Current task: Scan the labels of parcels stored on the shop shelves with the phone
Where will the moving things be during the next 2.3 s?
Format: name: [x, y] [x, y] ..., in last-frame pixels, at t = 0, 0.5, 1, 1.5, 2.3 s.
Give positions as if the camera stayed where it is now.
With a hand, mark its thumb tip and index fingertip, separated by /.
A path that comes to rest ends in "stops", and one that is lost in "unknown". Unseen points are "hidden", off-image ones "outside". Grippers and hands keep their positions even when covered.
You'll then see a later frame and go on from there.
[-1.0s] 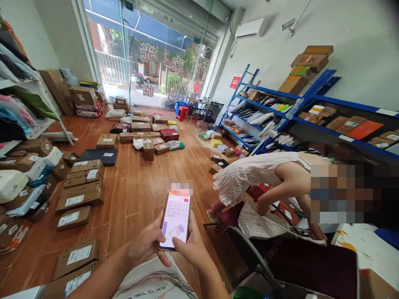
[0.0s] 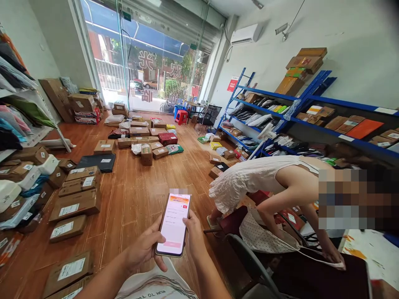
smartphone: [174, 223] [174, 222] [172, 223] [145, 212] [120, 159]
left hand: [166, 240]/[169, 208] [167, 236]/[167, 208] [163, 238]/[165, 210] [134, 218]/[144, 199] [114, 161]/[114, 159]
right hand: [181, 218]/[177, 211] [175, 230]/[176, 210] [176, 201]/[178, 198] [149, 199]/[150, 189] [122, 157]/[117, 154]

